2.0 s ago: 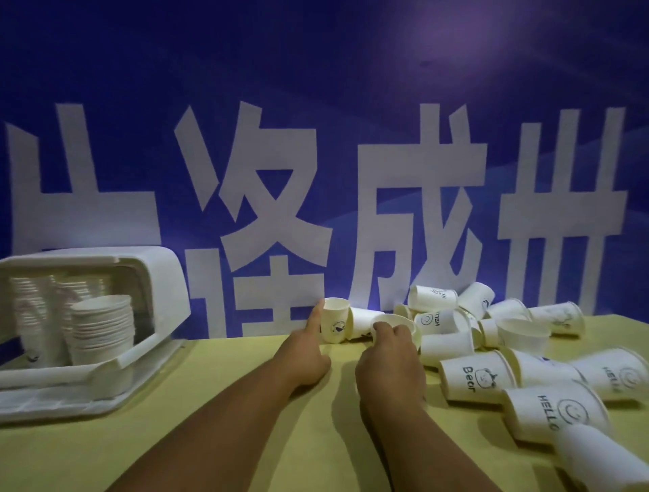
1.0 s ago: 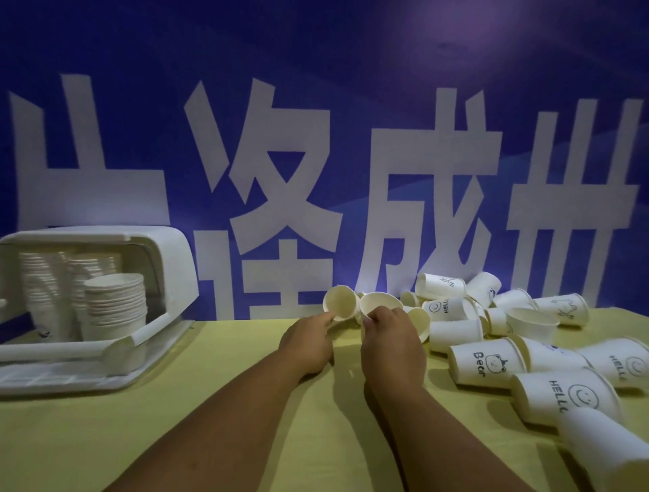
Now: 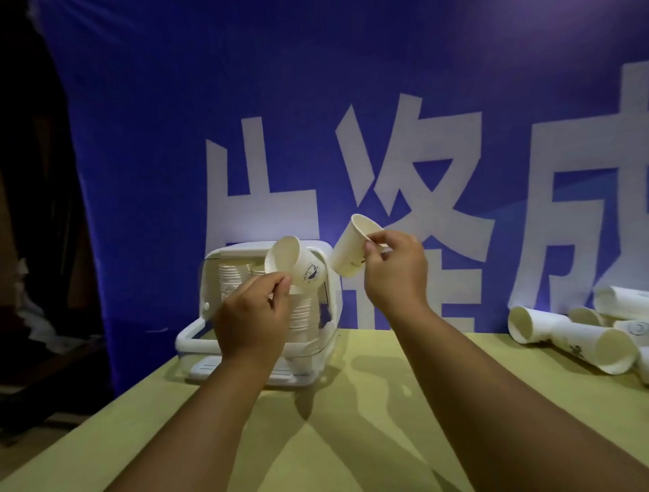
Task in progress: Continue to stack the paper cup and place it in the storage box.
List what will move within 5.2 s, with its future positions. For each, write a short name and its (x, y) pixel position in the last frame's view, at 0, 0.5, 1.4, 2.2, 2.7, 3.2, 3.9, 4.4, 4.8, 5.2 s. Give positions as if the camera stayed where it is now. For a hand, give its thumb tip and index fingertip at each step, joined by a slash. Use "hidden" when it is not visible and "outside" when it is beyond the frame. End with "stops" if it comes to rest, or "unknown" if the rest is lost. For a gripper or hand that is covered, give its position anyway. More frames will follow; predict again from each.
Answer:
white paper cup with blue logo: (296, 264) (285, 274) hidden hidden hidden hidden hidden hidden hidden hidden
white paper cup with small print: (356, 246) (343, 251) (325, 253) (296, 288) (295, 287) (295, 287) (295, 287) (295, 287) (295, 287) hidden
white paper cup with dark print: (535, 325) (535, 325) (535, 325) (535, 325) (535, 325) (535, 325) (499, 329) (375, 290) (274, 252) (293, 279)
white paper cup with black print: (594, 346) (594, 346) (594, 346) (594, 346) (594, 346) (574, 337) (556, 324) (439, 291) (350, 243) (335, 246)
left hand: (285, 281)/(282, 280) (260, 293)/(265, 276) (316, 314)/(293, 287) (303, 296)/(281, 273) (396, 336)/(388, 337) (509, 351)/(523, 330) (498, 338)/(498, 318) (361, 315)/(372, 297) (263, 281)/(273, 270) (285, 305)/(286, 289)
right hand: (368, 240)/(371, 232) (359, 246)/(359, 238) (341, 252)/(340, 243) (316, 308)/(311, 280) (453, 332)/(461, 335) (568, 363)/(577, 331) (561, 350)/(566, 320) (456, 335)/(453, 302) (363, 254)/(358, 246) (351, 260)/(348, 249)

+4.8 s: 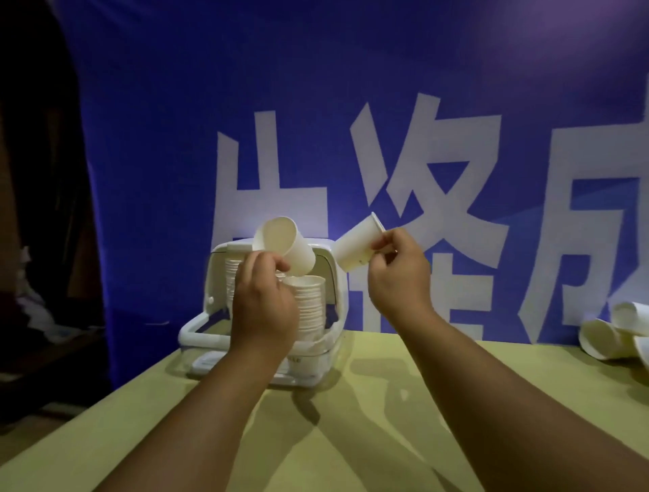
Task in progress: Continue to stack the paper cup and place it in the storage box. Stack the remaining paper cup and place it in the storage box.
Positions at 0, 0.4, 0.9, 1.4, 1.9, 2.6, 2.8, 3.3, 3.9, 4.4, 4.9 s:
white paper cup with dark print: (285, 246) (302, 276) hidden hidden hidden hidden hidden hidden hidden hidden hidden
white paper cup with black print: (360, 242) (351, 246) (322, 256) (312, 260) (304, 281) hidden hidden hidden hidden hidden hidden
stack of nested white paper cups: (307, 323) (307, 323) (307, 323) (307, 323) (303, 318) (313, 304) (313, 303) (318, 299) stops
left hand: (273, 276)/(284, 265) (293, 302)/(296, 285) (321, 305)/(291, 259) (321, 302)/(288, 241) (303, 295)/(287, 269) (302, 312)/(305, 290) (302, 318)/(307, 303) (303, 335)/(310, 346) (297, 328)/(311, 329) (415, 409)/(438, 422) outside
right hand: (377, 253)/(372, 244) (364, 258)/(362, 247) (332, 269)/(327, 246) (323, 271)/(327, 244) (317, 312)/(321, 264) (315, 309)/(317, 287) (319, 316)/(319, 298) (318, 325)/(319, 324) (327, 328)/(321, 319) (500, 403)/(489, 397) outside

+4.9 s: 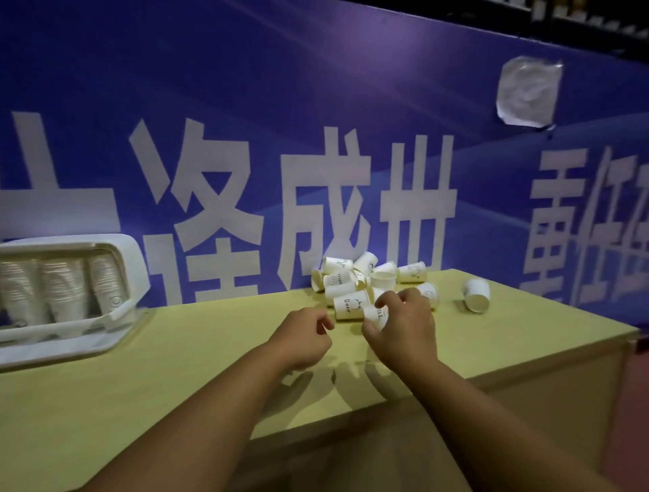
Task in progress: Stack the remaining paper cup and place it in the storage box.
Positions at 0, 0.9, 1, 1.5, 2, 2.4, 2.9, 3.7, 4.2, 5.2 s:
HELLO smiley paper cup: (375, 315) (373, 318) (355, 324) (216, 340) (95, 288) (67, 298) (85, 317) (94, 325) stops
white paper cup with small print: (394, 329) (408, 321) (401, 322) (274, 320) (160, 288) (117, 252) (89, 279) (91, 306) stops
Bear paper cup: (352, 305) (352, 305) (352, 305) (352, 305) (352, 305) (352, 305) (352, 305) (352, 305) (352, 305) (337, 313)
left hand: (326, 335)/(335, 326) (371, 333)/(362, 301) (352, 341)/(342, 300) (217, 359)/(222, 311) (115, 300)/(80, 281) (69, 295)/(67, 300) (91, 307)/(79, 300) (75, 302)/(73, 299) (199, 314)/(198, 320) (325, 329)/(331, 298)
right hand: (363, 320)/(379, 301) (400, 333)/(424, 308) (390, 332)/(413, 307) (268, 329)/(290, 304) (156, 288)/(190, 277) (123, 259)/(125, 257) (98, 296)/(93, 284) (117, 298)/(117, 295) (257, 306)/(257, 306) (372, 320)/(378, 288)

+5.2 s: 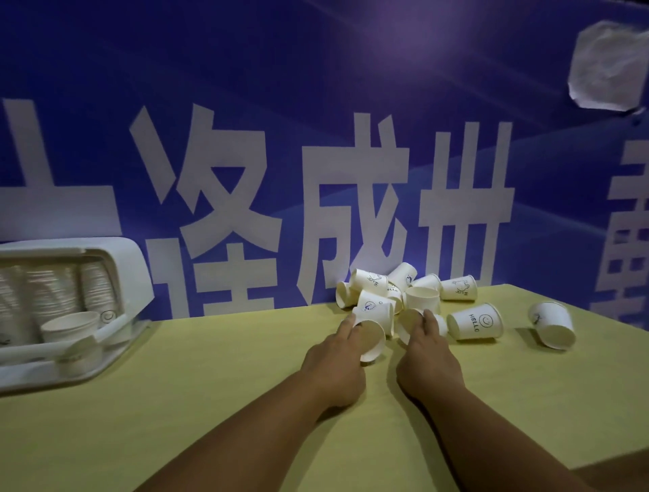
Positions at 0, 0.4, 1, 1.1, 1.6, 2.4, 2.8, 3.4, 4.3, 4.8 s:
Bear paper cup: (366, 340) (281, 316) (104, 284) (75, 286) (65, 319) hidden hidden hidden hidden hidden
white paper cup with blue logo: (420, 326) (358, 306) (186, 299) (164, 297) (82, 267) (68, 320) (73, 317) stops
white paper cup with blue logo: (375, 309) (375, 309) (375, 309) (375, 309) (375, 309) (375, 309) (375, 309) (375, 309) (327, 358) (260, 314)
HELLO smiley paper cup: hidden hidden hidden hidden hidden hidden hidden (365, 319) (366, 314) (281, 301)
left hand: (352, 366)/(360, 324) (285, 331)/(275, 314) (80, 287)/(85, 300) (51, 289)/(54, 305) (57, 320)/(58, 329) (66, 320)/(63, 301) (67, 321)/(67, 311) (225, 353)/(227, 356) (325, 379)/(315, 323) (259, 325)/(236, 299)
right hand: (413, 356)/(422, 313) (351, 325)/(372, 292) (199, 310)/(207, 302) (182, 309)/(188, 301) (108, 269)/(106, 270) (89, 327)/(94, 305) (115, 310)/(122, 306) (305, 327)/(310, 324) (350, 340)/(372, 308) (293, 316)/(301, 299)

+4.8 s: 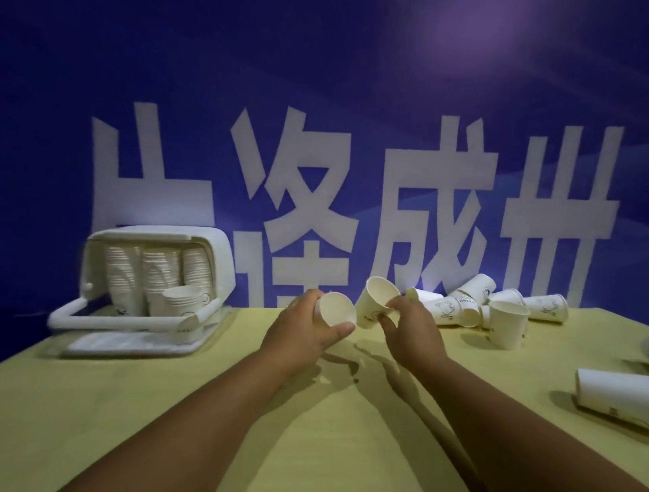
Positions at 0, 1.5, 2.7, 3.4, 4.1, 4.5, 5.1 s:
white paper cup with blue logo: (334, 311) (164, 261) hidden hidden hidden hidden hidden
HELLO smiley paper cup: (375, 301) (227, 260) (183, 292) stops
HELLO smiley paper cup: (613, 395) (613, 395) (613, 395) (613, 395) (613, 395) (618, 373) (590, 365)
white paper cup with blue logo: outside outside outside outside outside outside (634, 347)
left hand: (353, 322)/(328, 295) (170, 268)/(168, 274) (181, 289)/(175, 279) (232, 320)/(220, 334) (496, 415)/(494, 407) (612, 408)/(577, 332) (575, 377)/(558, 339)
right hand: (380, 318)/(386, 301) (237, 268)/(241, 262) (199, 305)/(195, 278) (280, 319)/(286, 322) (609, 427)/(620, 418) (644, 395)/outside (628, 369)/(621, 358)

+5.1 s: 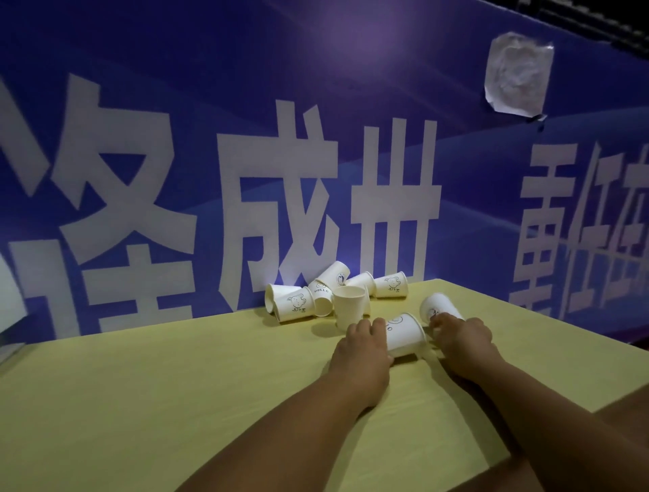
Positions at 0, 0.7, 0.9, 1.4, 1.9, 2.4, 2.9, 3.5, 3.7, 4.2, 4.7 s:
HELLO smiley paper cup: (403, 336) (124, 355) (30, 356) outside outside outside hidden hidden hidden hidden hidden
white paper cup with blue logo: (440, 311) (216, 317) (139, 327) outside outside outside outside outside stops
left hand: (391, 350)/(381, 316) (147, 374)/(126, 305) (66, 378)/(21, 318) outside outside outside outside outside (5, 358)/outside (214, 372)/(215, 368) (278, 334)/(276, 296)
right hand: (434, 332)/(433, 322) (209, 344)/(243, 333) (128, 353)/(184, 289) outside/(10, 289) outside outside outside (4, 318)/(5, 321) (119, 319)/(118, 324) (312, 359)/(332, 333) (320, 327)/(350, 280)

